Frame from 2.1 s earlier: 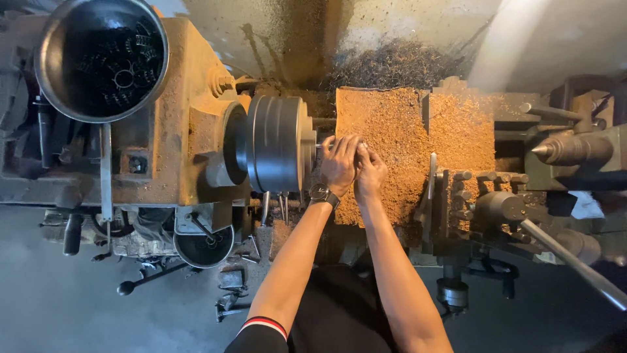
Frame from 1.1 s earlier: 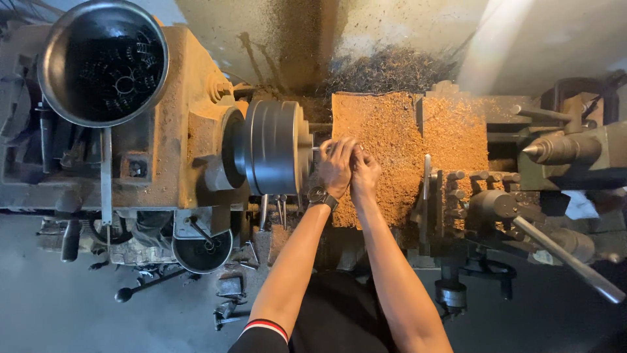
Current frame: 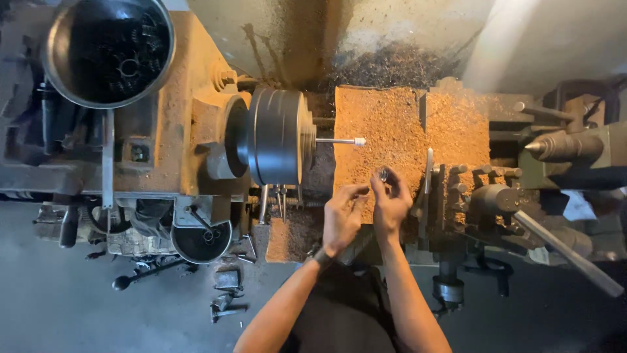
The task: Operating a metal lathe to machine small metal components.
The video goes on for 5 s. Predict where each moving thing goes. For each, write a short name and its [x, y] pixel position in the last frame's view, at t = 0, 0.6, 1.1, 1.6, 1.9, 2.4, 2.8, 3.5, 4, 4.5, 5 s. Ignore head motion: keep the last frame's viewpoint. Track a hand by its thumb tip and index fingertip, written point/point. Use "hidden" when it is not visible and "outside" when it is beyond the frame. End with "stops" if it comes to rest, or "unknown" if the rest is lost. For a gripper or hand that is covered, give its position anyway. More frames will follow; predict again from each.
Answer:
small metal bearing cage: [383, 175] [327, 216] hidden hidden hidden hidden hidden hidden hidden hidden hidden
small metal bearing cage: hidden hidden hidden hidden hidden [124, 55] [340, 208] [375, 187] [363, 142] stops
left hand: [364, 197]/[365, 183] [325, 220]/[327, 214] [205, 251]/[197, 247] [50, 137]/[34, 118] [141, 22]/[132, 12] [152, 60]/[145, 52] [336, 224]/[329, 185] [373, 199]/[373, 172] [359, 153]/[362, 130] [357, 143]/[360, 131] [359, 141]/[362, 130]
right hand: [377, 177]/[385, 168] [328, 227]/[327, 202] [262, 258]/[257, 246] [308, 205]/[307, 191] [343, 204]/[342, 193] [356, 208]/[355, 198] [373, 213]/[371, 204] [382, 188]/[377, 182] [366, 145]/[359, 142] stops

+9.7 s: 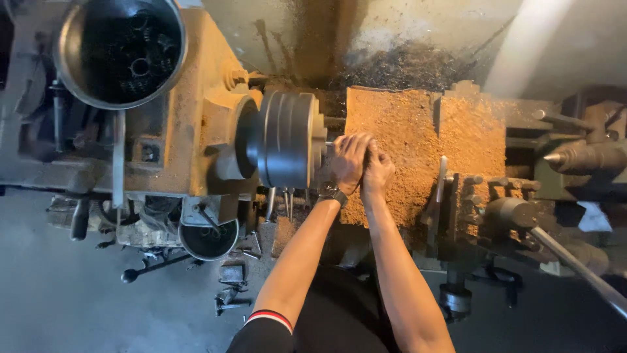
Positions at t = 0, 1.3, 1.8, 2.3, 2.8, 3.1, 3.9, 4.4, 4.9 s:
small metal bearing cage: hidden hidden hidden hidden [395, 191] [393, 196] [383, 191] [375, 143] [374, 143]
left hand: [364, 145]/[367, 134] [281, 128]/[280, 114] [372, 148]/[373, 138] [367, 144]/[372, 130] [374, 201]/[378, 195] [373, 201]/[380, 197] [378, 201]/[380, 193] [370, 156]/[371, 133] [369, 145]/[373, 133]
right hand: [374, 145]/[368, 151] [370, 146]/[365, 142] [376, 148]/[370, 145] [375, 142]/[367, 144] [390, 192]/[402, 181] [387, 203]/[402, 186] [388, 199]/[387, 187] [378, 148]/[378, 140] [375, 145]/[368, 146]

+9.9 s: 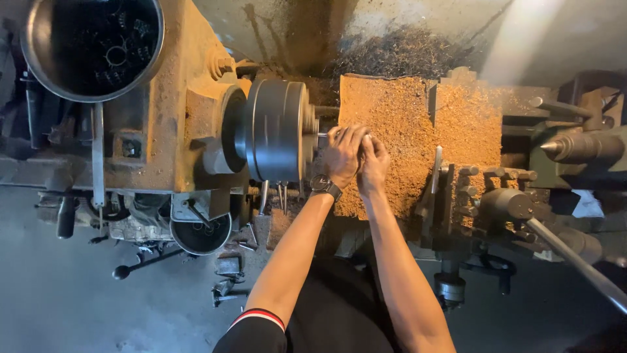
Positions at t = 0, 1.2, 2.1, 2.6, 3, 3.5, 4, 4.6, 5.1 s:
small metal bearing cage: [367, 136] hidden [394, 235] hidden hidden hidden hidden hidden hidden
small metal bearing cage: hidden hidden hidden hidden hidden hidden hidden [323, 218] [385, 206]
left hand: [362, 138]/[365, 126] [371, 214]/[368, 208] [384, 239]/[385, 228] [279, 249]/[276, 246] [191, 261]/[188, 259] [49, 132]/[35, 120] [107, 65]/[100, 56] [313, 233]/[306, 199] [383, 221]/[378, 196]

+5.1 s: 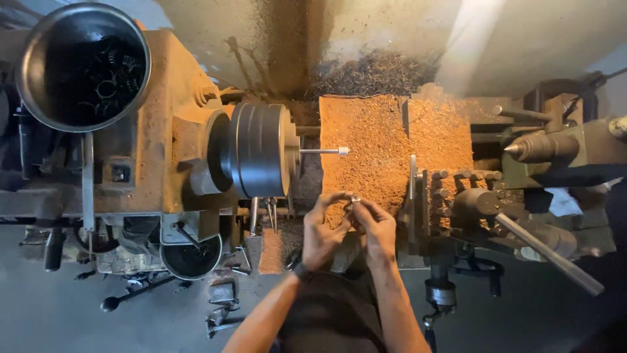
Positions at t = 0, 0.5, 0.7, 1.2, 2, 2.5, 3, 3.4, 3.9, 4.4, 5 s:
small metal bearing cage: [354, 201] [344, 148] stops
left hand: [352, 214]/[344, 190] [345, 162]/[337, 134] [339, 148]/[342, 138] stops
right hand: [361, 204]/[355, 198] [348, 149]/[344, 144] stops

